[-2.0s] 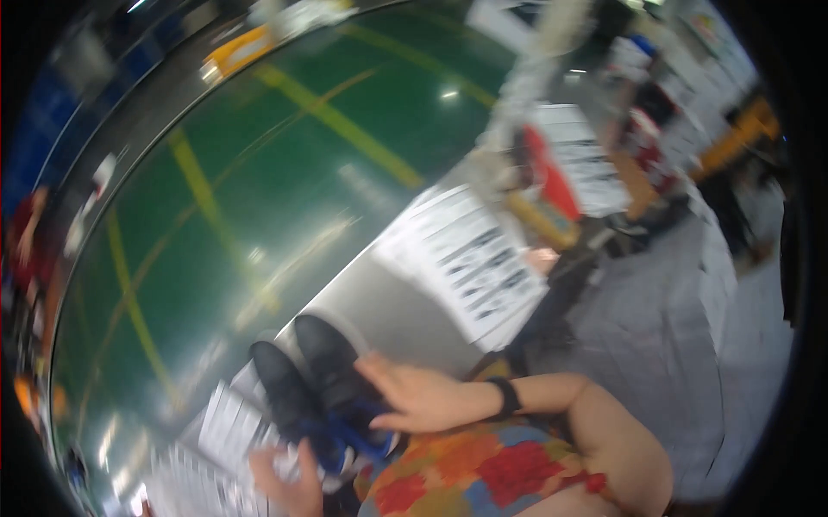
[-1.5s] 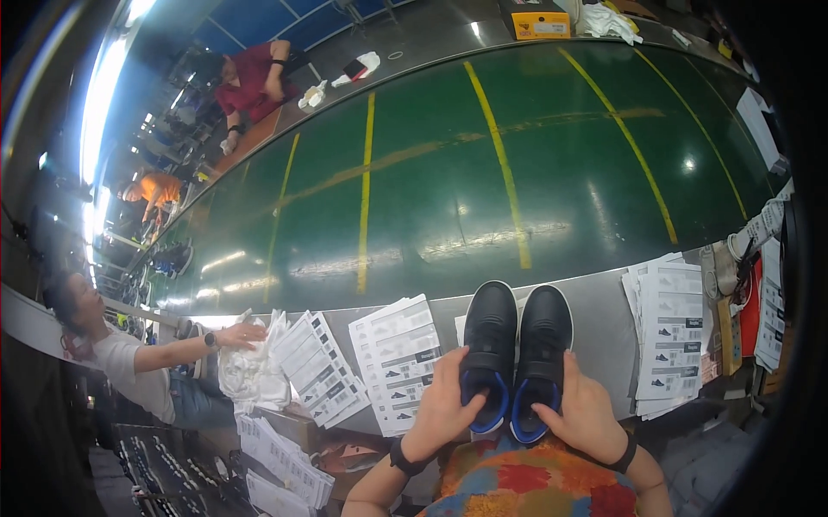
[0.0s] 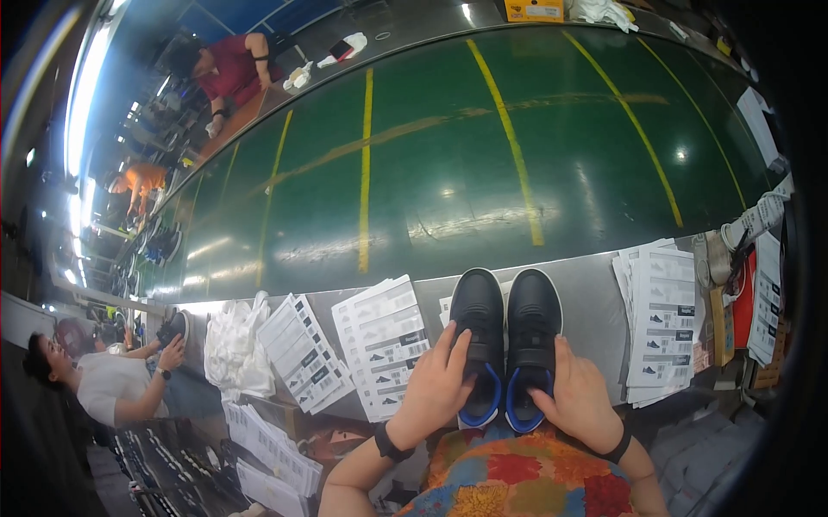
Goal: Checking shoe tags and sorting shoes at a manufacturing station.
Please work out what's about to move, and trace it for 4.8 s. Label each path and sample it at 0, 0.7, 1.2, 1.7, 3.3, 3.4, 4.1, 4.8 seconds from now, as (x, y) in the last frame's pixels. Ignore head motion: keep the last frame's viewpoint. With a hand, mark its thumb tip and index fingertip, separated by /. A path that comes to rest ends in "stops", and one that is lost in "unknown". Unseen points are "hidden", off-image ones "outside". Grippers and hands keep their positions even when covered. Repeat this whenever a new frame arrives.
black sneaker with blue lining: (476, 346) (477, 347) (474, 343) (475, 345) (474, 342) (478, 335) (478, 336) (475, 324)
black sneaker with blue lining: hidden (534, 347) (530, 347) (528, 343) (519, 315) (529, 315) (533, 327) (547, 307)
left hand: (471, 378)/(466, 331) (361, 348)/(335, 323) (471, 377)/(466, 348) (480, 381)/(471, 364) (467, 346)/(460, 322) (476, 359)/(469, 339) (478, 373)/(473, 361) (477, 265)/(471, 259)

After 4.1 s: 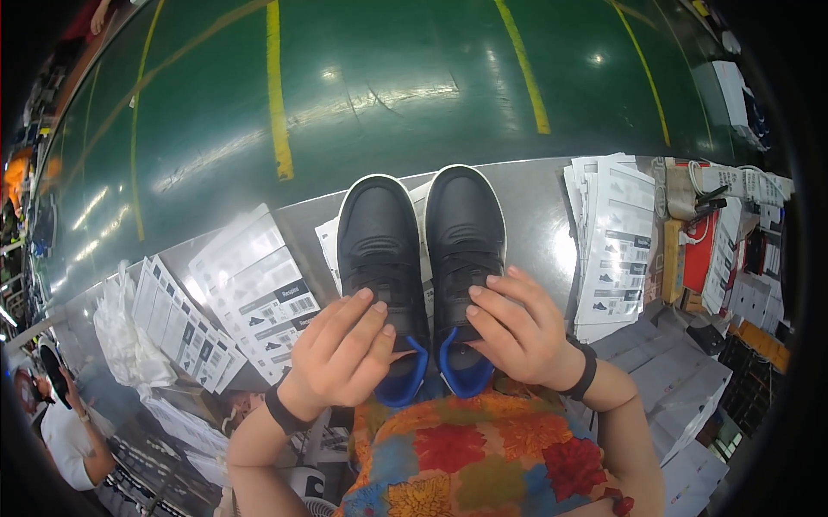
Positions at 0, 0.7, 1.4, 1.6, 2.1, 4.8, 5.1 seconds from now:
black sneaker with blue lining: (383, 284) (380, 304) (376, 305) (383, 304) (389, 304) (390, 12) (396, 38)
black sneaker with blue lining: (466, 274) (510, 287) (524, 287) (504, 290) (489, 288) (499, 18) (448, 28)
left hand: (393, 341)/(384, 330) (372, 207)/(359, 193) (372, 166)/(357, 179) (385, 230)/(366, 220) (404, 293)/(386, 263) (360, 15)/(300, 13) (307, 251)/(288, 205)
right hand: (480, 325)/(475, 310) (464, 172)/(466, 170) (455, 153)/(459, 157) (462, 210)/(466, 200) (467, 275)/(477, 246) outside (443, 42)/(458, 6)

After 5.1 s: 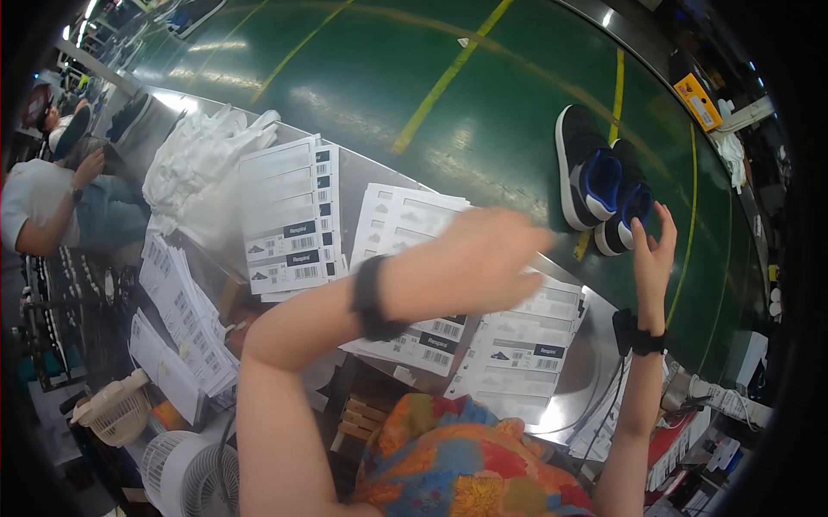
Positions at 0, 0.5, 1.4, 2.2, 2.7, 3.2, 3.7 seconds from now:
black sneaker with blue lining: (626, 200) (644, 224) stops
white label sheets: hidden (331, 222) (331, 222) (429, 191) (617, 243) (646, 288) (623, 280)
white label sheet: (282, 213) (282, 213) (265, 182) (303, 215) stops
barcode sticker label: hidden hidden hidden (418, 231) (673, 400) (689, 390) (680, 370)
left hand: (533, 270)/(539, 235) (295, 260)/(258, 229) (268, 268)/(266, 260) (316, 304)/(282, 256) (520, 371)/(522, 294) (566, 394)/(586, 322) (568, 370)/(577, 314)
right hand: (639, 219)/(655, 204) (388, 229)/(391, 217) (352, 227)/(358, 207) (447, 234)/(442, 215) (617, 352)/(654, 312) (638, 368)/(671, 347) (638, 378)/(658, 369)

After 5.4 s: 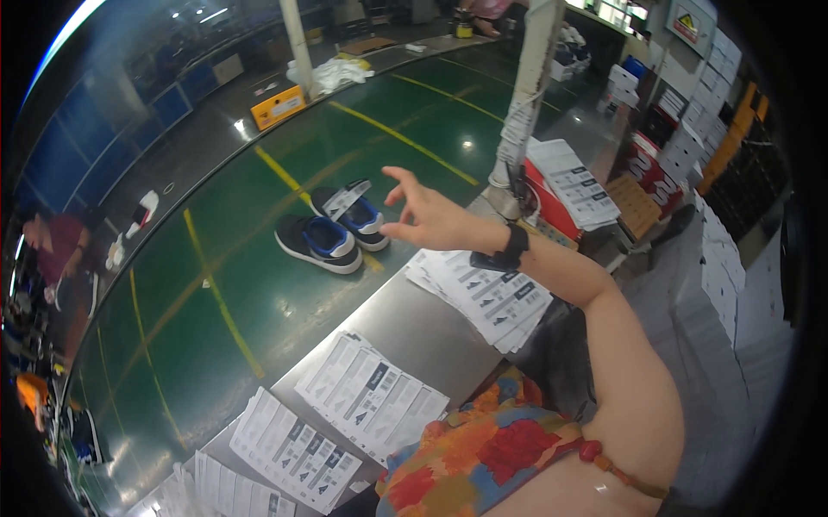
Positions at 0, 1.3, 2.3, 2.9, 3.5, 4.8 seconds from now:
left hand: outside (296, 454)/(270, 460) (314, 218)/(308, 209) (352, 229)/(350, 221) (337, 257)/(338, 251) (328, 279)/(328, 269)
right hand: (387, 232)/(389, 172) (387, 366)/(371, 319) (391, 389)/(380, 363) (375, 397)/(357, 400) (418, 384)/(413, 376) (391, 359)/(375, 306)

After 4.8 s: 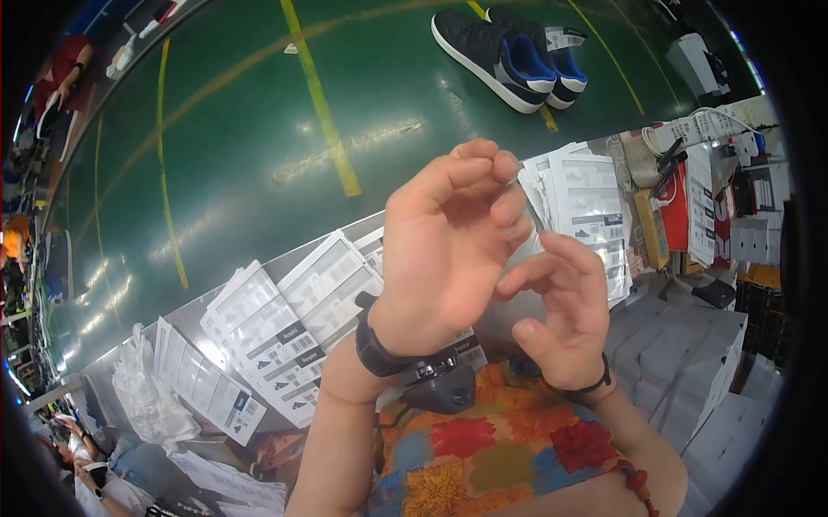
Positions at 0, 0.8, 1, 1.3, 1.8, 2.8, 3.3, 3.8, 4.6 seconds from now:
left hand: (469, 161)/(483, 145) (522, 217)/(530, 182) (534, 220)/(542, 188) (556, 226)/(566, 198) (557, 204)/(564, 194) (561, 209)/(565, 204) (579, 347)/(575, 324) (585, 368)/(580, 343) (594, 352)/(583, 331)
right hand: (509, 333)/(527, 245) (492, 367)/(501, 343) (475, 366)/(491, 335) (483, 348)/(492, 331) (493, 338)/(489, 323) (605, 303)/(553, 303) (635, 332)/(600, 352) (633, 353)/(591, 371) (637, 319)/(604, 357)

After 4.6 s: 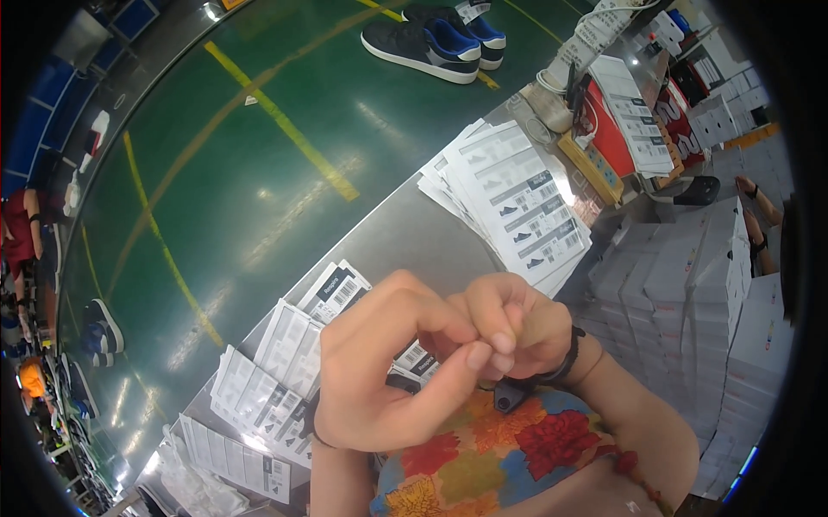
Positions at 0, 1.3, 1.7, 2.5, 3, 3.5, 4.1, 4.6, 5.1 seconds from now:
red-handled thread snips: hidden hidden hidden hidden (580, 96) (519, 270) (481, 453) (489, 453) (495, 447)
left hand: (483, 353)/(459, 337) (499, 384)/(518, 350) (486, 386)/(507, 359) (448, 346)/(453, 330) (442, 291)/(449, 281) (478, 254)/(496, 253) (512, 427)/(497, 443) (514, 435)/(503, 444) (519, 432)/(510, 443)
right hand: (524, 304)/(504, 354) (524, 374)/(517, 402) (495, 381)/(493, 396) (465, 354)/(499, 384) (573, 103)/(590, 107) (513, 273)/(534, 247) (536, 344)/(548, 376) (528, 375)/(552, 389) (523, 372)/(550, 386)

